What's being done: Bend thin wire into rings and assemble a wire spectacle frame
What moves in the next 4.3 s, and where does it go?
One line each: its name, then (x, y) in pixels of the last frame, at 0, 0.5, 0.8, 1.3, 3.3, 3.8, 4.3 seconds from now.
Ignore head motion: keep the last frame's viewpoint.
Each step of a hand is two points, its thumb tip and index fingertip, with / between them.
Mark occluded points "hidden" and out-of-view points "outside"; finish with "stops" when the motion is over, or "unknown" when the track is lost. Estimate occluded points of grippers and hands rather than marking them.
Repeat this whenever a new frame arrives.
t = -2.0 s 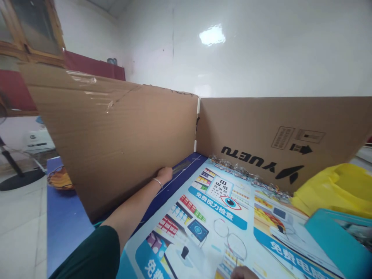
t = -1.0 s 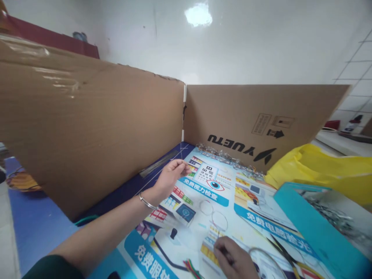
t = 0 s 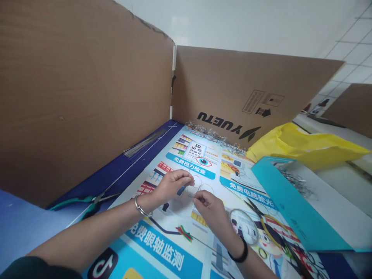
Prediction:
thin silver wire: (195, 189) (197, 185) (197, 185) (198, 186) (201, 186) (204, 186) (216, 212)
red-handled scissors: (299, 264) (299, 264) (299, 264) (299, 264) hidden hidden outside
left hand: (191, 179)/(195, 184) (196, 190)/(200, 192) (196, 192)/(199, 193) (196, 195)/(200, 196) (199, 196)/(201, 201) (200, 197)/(201, 203) (216, 227)/(210, 232)

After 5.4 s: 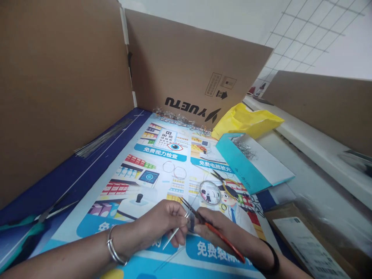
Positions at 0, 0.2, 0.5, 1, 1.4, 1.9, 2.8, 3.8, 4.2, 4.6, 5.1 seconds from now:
thin silver wire: (181, 223) (188, 228) (192, 232) (190, 225) (190, 223) (189, 224) (177, 196) (169, 185) (169, 180) stops
red-handled scissors: (209, 227) (211, 227) (215, 229) (211, 220) (211, 219) (210, 222) (253, 228) (258, 228) stops
left hand: (193, 220)/(186, 226) (198, 224)/(191, 228) (202, 227)/(196, 230) (194, 224)/(197, 226) (195, 222)/(194, 224) (197, 224)/(195, 228) (183, 188)/(182, 192) (174, 178)/(173, 181) (172, 180)/(172, 183) (170, 179)/(170, 182) (173, 180)/(172, 183)
right hand: (197, 228)/(202, 231) (201, 232)/(205, 233) (207, 237)/(210, 237) (205, 231)/(208, 233) (205, 232)/(206, 233) (203, 233)/(207, 238) (242, 208)/(241, 213) (197, 197)/(199, 201) (197, 198)/(197, 198) (198, 200)/(197, 199) (192, 196)/(189, 197)

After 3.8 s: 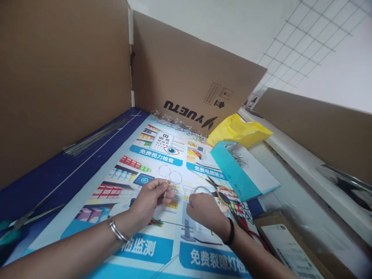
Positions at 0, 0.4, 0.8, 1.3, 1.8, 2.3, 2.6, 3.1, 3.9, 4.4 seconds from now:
thin silver wire: (166, 190) (166, 184) (165, 184) (166, 182) (171, 188) (176, 192) (177, 197) (179, 195) (176, 196) (175, 197)
left hand: (172, 183)/(170, 186) (169, 185)/(169, 188) (167, 184)/(167, 186) (171, 185)/(170, 188) (172, 193)/(174, 191) (175, 197)/(178, 192) (176, 200)/(179, 195) (176, 200)/(179, 202) (176, 201)/(177, 204) (176, 203)/(173, 206)
right hand: (192, 203)/(193, 207) (192, 204)/(192, 204) (193, 206)/(192, 204) (187, 201)/(184, 202) (176, 200)/(176, 204) (177, 201)/(178, 206) (177, 203)/(177, 207) (182, 201)/(178, 195) (177, 197)/(175, 201) (177, 199)/(175, 203)

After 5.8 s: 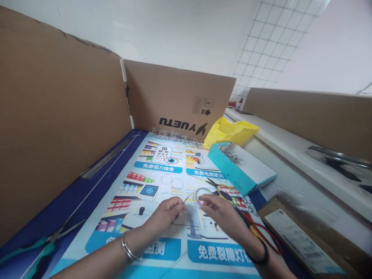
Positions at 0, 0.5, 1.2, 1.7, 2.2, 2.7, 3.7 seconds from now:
thin silver wire: (187, 199) (175, 189) (196, 192) (243, 183) (250, 178) (254, 165) hidden
red-handled scissors: (255, 226) (253, 229) (285, 250) (264, 210) (272, 196) (264, 180) (268, 246)
left hand: (185, 205)/(185, 211) (177, 193)/(176, 199) (196, 198)/(196, 198) (246, 189)/(242, 190) (250, 183)/(250, 184) (249, 169)/(251, 171) (193, 190)/(191, 193)
right hand: (204, 206)/(200, 202) (272, 255)/(264, 244) (269, 245)/(262, 223) (250, 203)/(245, 202) (259, 190)/(256, 194) (254, 175)/(252, 179) (270, 250)/(252, 232)

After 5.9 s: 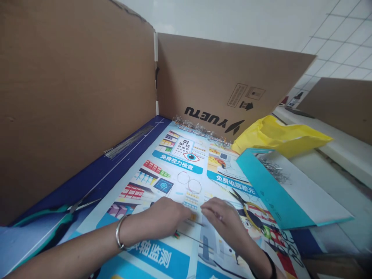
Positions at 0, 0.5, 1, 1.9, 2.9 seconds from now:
right hand: (203, 209)/(201, 213) (200, 184)/(198, 191) (282, 201)/(283, 208) (204, 225)/(199, 230) (200, 215)/(196, 220)

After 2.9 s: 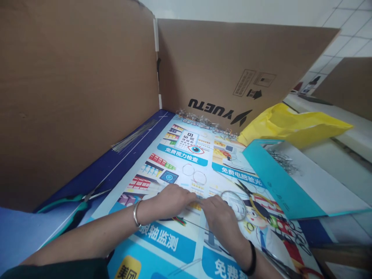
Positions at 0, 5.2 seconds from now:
left hand: (187, 201)/(189, 201) (128, 138)/(128, 140)
right hand: (206, 204)/(202, 210) (212, 201)/(207, 200)

